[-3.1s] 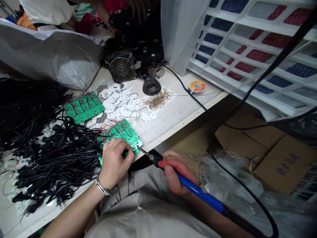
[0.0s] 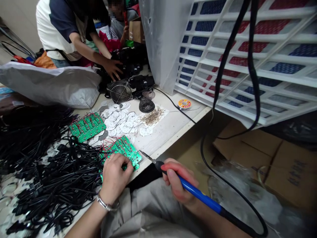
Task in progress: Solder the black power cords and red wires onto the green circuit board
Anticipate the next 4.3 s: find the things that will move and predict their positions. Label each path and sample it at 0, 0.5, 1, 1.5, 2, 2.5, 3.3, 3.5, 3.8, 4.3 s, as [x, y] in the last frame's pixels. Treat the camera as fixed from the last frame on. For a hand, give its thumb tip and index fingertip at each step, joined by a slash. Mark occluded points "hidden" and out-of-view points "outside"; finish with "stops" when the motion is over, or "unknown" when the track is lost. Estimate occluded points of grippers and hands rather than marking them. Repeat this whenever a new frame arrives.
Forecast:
blue soldering iron: [189, 188] [190, 187] [186, 196] [181, 199] [187, 195] [163, 165] [158, 164] stops
black power cord: [124, 167] [123, 166] [127, 168] [128, 167] [128, 167] [129, 168] [130, 168] [130, 167] [129, 168] [116, 166]
left hand: [127, 161]/[128, 167] [129, 161]/[129, 165] [132, 163]/[132, 166] [132, 163]/[131, 167] [131, 163]/[131, 167] [132, 163]/[132, 167] [131, 163]/[131, 167] [131, 163]/[131, 167] [130, 163]/[131, 167] [84, 146]/[76, 144]
right hand: [168, 169]/[162, 169] [168, 169]/[161, 170] [164, 177]/[158, 177] [160, 180]/[154, 180] [165, 176]/[158, 175] [153, 156]/[150, 151] [149, 155]/[147, 152] stops

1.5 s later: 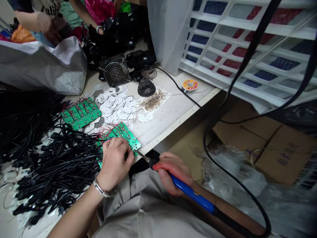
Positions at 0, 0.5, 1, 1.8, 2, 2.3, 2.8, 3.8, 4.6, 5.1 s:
blue soldering iron: [183, 187] [190, 183] [164, 153] [158, 151] [158, 151] [159, 152] [158, 152] [161, 151] [164, 155] [146, 151]
black power cord: [126, 155] [126, 154] [127, 155] [128, 155] [129, 155] [128, 155] [113, 154] hidden hidden hidden
black power cord: hidden hidden hidden hidden hidden hidden [62, 137] [119, 146] [117, 146] [113, 148]
left hand: [130, 151]/[130, 154] [130, 150]/[130, 154] [130, 151]/[130, 155] [129, 151]/[130, 154] [129, 151]/[130, 154] [129, 151]/[129, 154] [78, 135]/[68, 133] [120, 152]/[126, 147] [123, 140]/[122, 146] [123, 143]/[125, 145]
right hand: [161, 168]/[154, 169] [166, 164]/[158, 163] [152, 143]/[150, 139] [149, 142]/[146, 139] [149, 142]/[146, 139] [149, 142]/[146, 140] [149, 143]/[146, 140] [153, 142]/[150, 138] [151, 144]/[148, 140] [131, 140]/[129, 137]

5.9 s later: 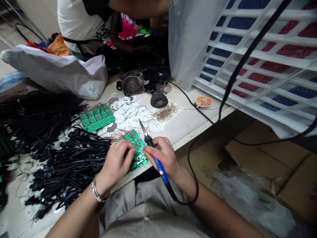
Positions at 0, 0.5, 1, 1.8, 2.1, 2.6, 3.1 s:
blue soldering iron: [158, 163] [192, 184] [178, 178] [184, 179] [184, 178] [181, 176] [176, 171]
right hand: [146, 150]/[143, 151] [168, 162]/[164, 161] [160, 161]/[155, 161] [163, 160]/[158, 160] [164, 159]/[159, 159] [162, 159]/[157, 159] [157, 155]/[154, 158]

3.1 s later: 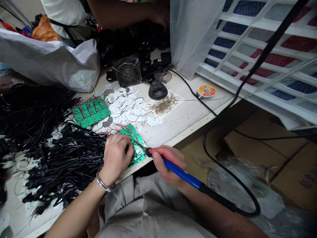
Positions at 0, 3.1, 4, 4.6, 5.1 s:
blue soldering iron: [175, 169] [173, 157] [175, 160] [171, 158] [174, 159]
black power cord: [126, 149] [119, 148] [119, 148] [119, 148] hidden
black power cord: hidden hidden hidden [54, 137] [121, 149]
right hand: [154, 152]/[151, 155] [159, 143]/[154, 140] stops

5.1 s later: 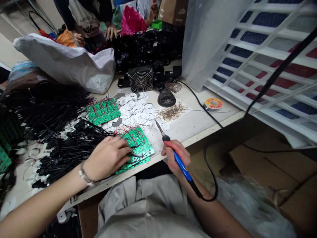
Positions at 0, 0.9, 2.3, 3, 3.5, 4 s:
blue soldering iron: [179, 162] [157, 146] [165, 152] [183, 161] [171, 159] [168, 160]
black power cord: [130, 147] [125, 140] [128, 139] [129, 135] stops
left hand: [127, 153]/[129, 149] [136, 135]/[139, 135] [134, 139]/[134, 142] [133, 135]/[133, 139] stops
right hand: [166, 148]/[163, 143] [144, 136]/[142, 132] [154, 142]/[151, 138] [163, 144]/[158, 145] [155, 144]/[151, 146] [154, 143]/[150, 144]

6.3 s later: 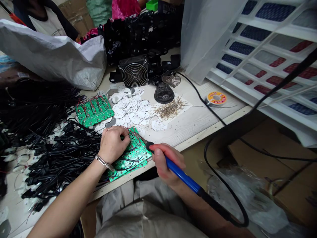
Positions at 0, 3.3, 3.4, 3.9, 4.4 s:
blue soldering iron: [175, 169] hidden hidden hidden [141, 175]

